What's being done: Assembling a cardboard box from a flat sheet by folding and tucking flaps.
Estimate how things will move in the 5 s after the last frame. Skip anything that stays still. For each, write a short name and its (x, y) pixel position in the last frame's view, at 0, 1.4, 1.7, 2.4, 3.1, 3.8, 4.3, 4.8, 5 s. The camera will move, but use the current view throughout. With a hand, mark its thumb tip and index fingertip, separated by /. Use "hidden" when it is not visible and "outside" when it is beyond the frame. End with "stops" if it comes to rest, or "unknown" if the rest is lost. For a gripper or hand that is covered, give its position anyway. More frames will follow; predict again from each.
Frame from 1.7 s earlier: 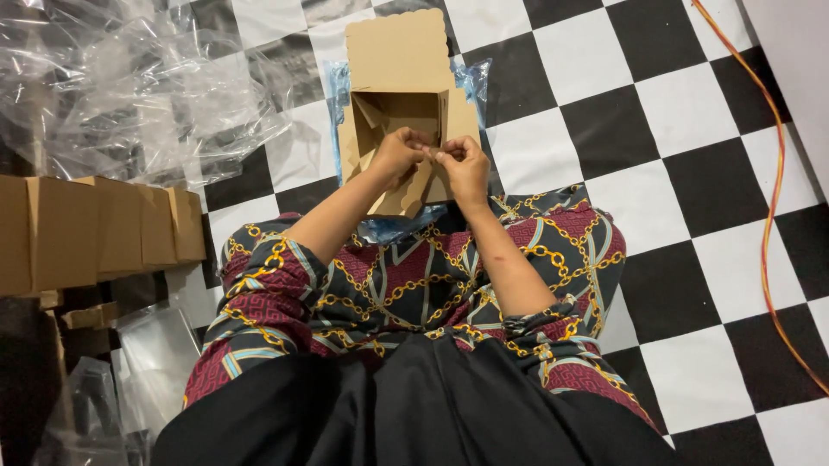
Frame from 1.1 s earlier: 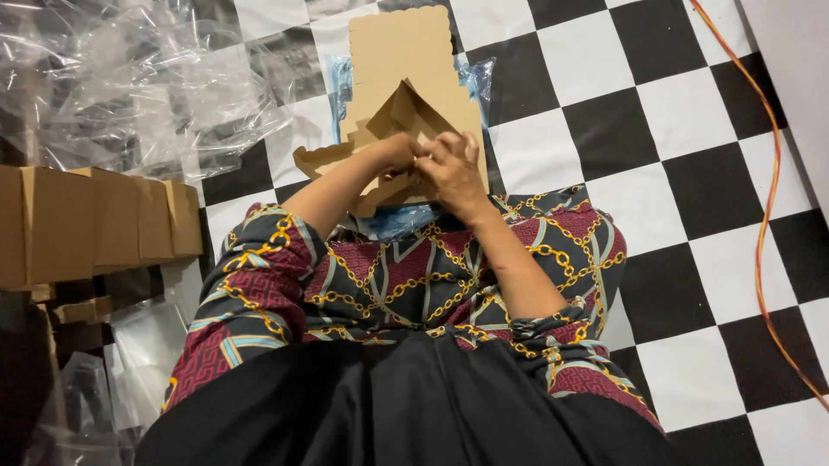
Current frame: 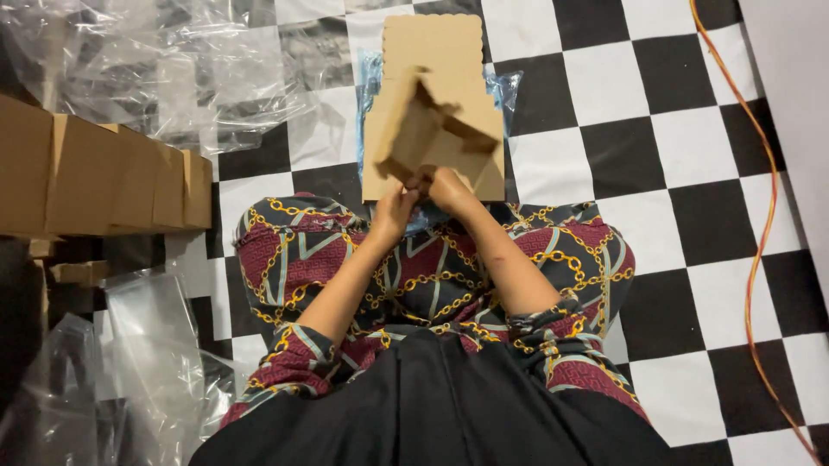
brown cardboard box with scalloped lid: (434, 136) (410, 146) (398, 137) (401, 140) (401, 141) (411, 146) (393, 143) (426, 139) (433, 129)
left hand: (415, 192)/(412, 193) (435, 201)/(414, 185) (431, 164)/(431, 161) (435, 158)/(436, 153) (436, 166)/(439, 161) (434, 173)/(429, 162) (428, 179)/(419, 177) (420, 200)/(423, 204) (425, 200)/(426, 205)
right hand: (415, 190)/(419, 186) (469, 155)/(472, 152) (457, 171)/(458, 164) (434, 171)/(450, 152) (434, 173)/(448, 161) (442, 177)/(451, 155) (443, 173)/(451, 159) (470, 158)/(470, 159) (461, 153)/(462, 161)

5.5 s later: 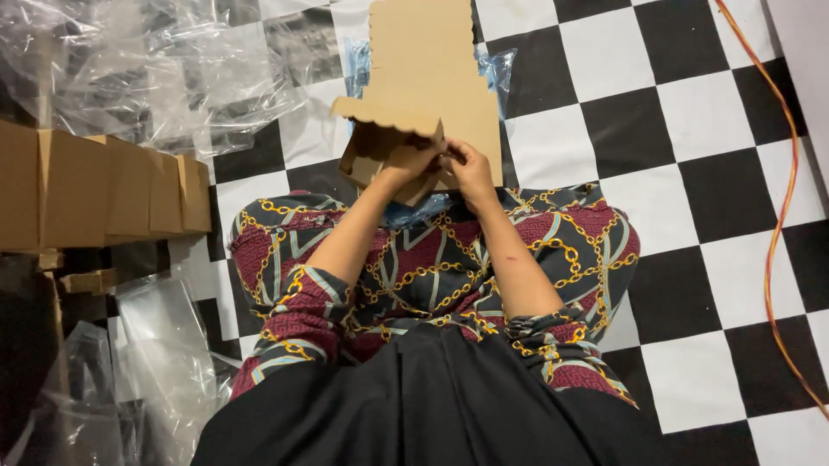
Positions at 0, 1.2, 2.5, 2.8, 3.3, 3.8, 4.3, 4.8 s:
left hand: (452, 148)/(433, 153) (404, 148)/(412, 144) (439, 162)/(427, 165) (430, 170)/(431, 168) (432, 178)/(443, 164) (450, 181)/(451, 180) (443, 169)/(424, 162) (458, 169)/(436, 160)
right hand: (438, 158)/(444, 139) (439, 163)/(453, 148) (436, 164)/(451, 149) (437, 167)/(447, 157) (448, 166)/(453, 149) (450, 158)/(454, 151) (440, 162)/(444, 149) (443, 151)/(449, 127)

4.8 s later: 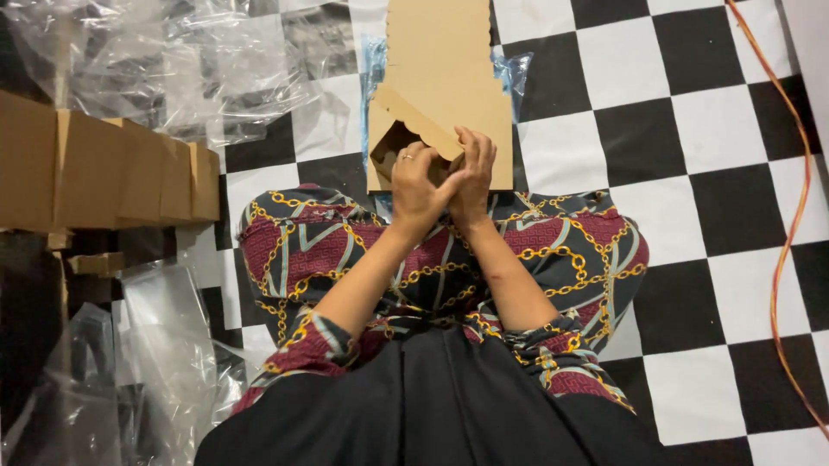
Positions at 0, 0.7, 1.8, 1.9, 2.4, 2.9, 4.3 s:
brown cardboard box with scalloped lid: (412, 140) (408, 124) (401, 129) stops
left hand: (465, 170)/(444, 160) (441, 137)/(434, 146) (446, 149)/(443, 152) (445, 148)/(442, 152) (445, 149)/(438, 153) (449, 150)/(443, 153) (439, 140)/(436, 142)
right hand: (451, 152)/(459, 127) (468, 148)/(459, 134) (453, 150)/(458, 153) (455, 149)/(458, 154) (452, 150)/(455, 151) (457, 148)/(457, 145) (454, 177)/(480, 123)

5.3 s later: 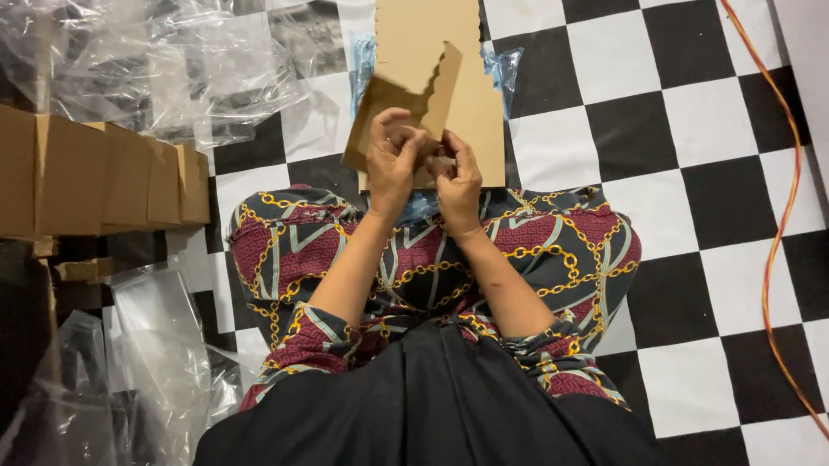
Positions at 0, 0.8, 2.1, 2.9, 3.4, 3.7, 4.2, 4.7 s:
brown cardboard box with scalloped lid: (402, 119) (407, 153) (403, 144) (397, 144) (405, 142) (406, 143) (407, 143) (402, 136)
left hand: (420, 134)/(404, 113) (359, 144)/(365, 112) (436, 147)/(438, 146) (444, 162)/(443, 157) (441, 157)/(441, 154) (443, 160)/(440, 158) (435, 162)/(440, 165) (424, 154)/(428, 154)
right hand: (430, 159)/(444, 133) (454, 163)/(445, 154) (450, 156)/(452, 156) (454, 156)/(454, 156) (450, 161)/(451, 160) (446, 161)/(445, 160) (444, 165)/(443, 168) (441, 163)/(440, 161)

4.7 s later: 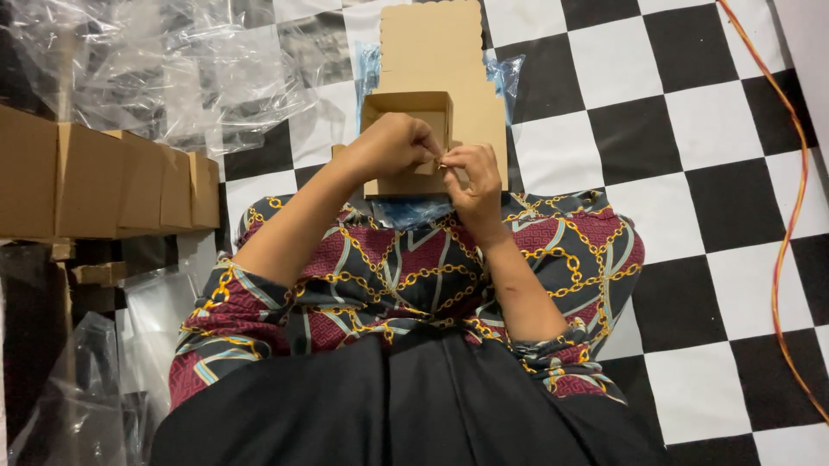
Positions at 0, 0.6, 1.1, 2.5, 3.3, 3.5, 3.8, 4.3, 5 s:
brown cardboard box with scalloped lid: (407, 140) (409, 140) (413, 143) (425, 150) (427, 134) (421, 116) (424, 139) (410, 149) (398, 148)
left hand: (429, 157)/(433, 157) (437, 163)/(439, 159) (436, 159)/(437, 156) (439, 188)/(441, 181) (437, 173)/(432, 163) (442, 171)/(437, 159) (466, 193)/(463, 184) (449, 211)/(447, 205) (448, 203)/(448, 189)
right hand: (445, 166)/(444, 163) (451, 164)/(451, 167) (447, 163)/(447, 168) (441, 185)/(459, 165) (445, 162)/(454, 148) (453, 158)/(463, 154) (470, 177)/(480, 169) (454, 209)/(469, 192) (448, 208)/(443, 193)

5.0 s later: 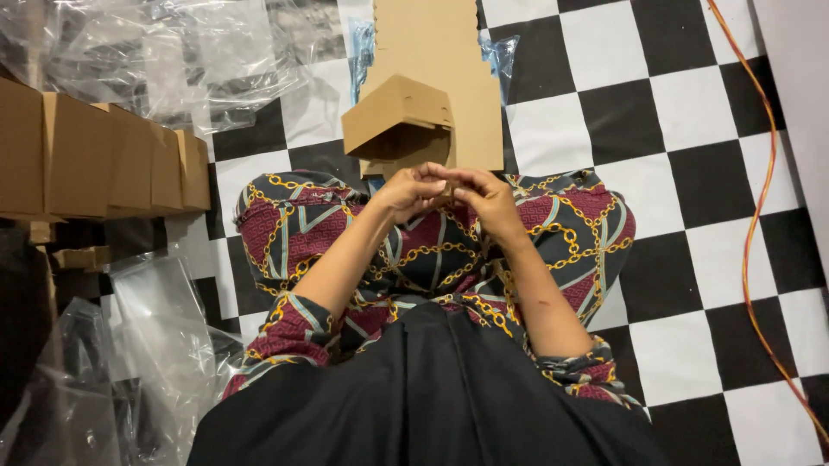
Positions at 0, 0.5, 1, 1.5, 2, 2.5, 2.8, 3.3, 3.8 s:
brown cardboard box with scalloped lid: (402, 129) (410, 119) (430, 133) (445, 131) (441, 129) (442, 120) (442, 124) (443, 129) (440, 133)
left hand: (450, 185)/(449, 172) (441, 146)/(443, 141) (388, 69)/(394, 64) (406, 111)/(405, 107) (412, 106)/(395, 110) (417, 84)/(413, 87) (408, 86)/(397, 77) (425, 100)/(406, 79) (420, 104)/(397, 91)
right hand: (452, 190)/(448, 175) (453, 150)/(456, 149) (476, 114)/(471, 119) (501, 99)/(492, 105) (490, 98)/(483, 109) (495, 84)/(489, 97) (492, 83)/(489, 97) (484, 95)/(486, 99) (461, 110)/(471, 92)

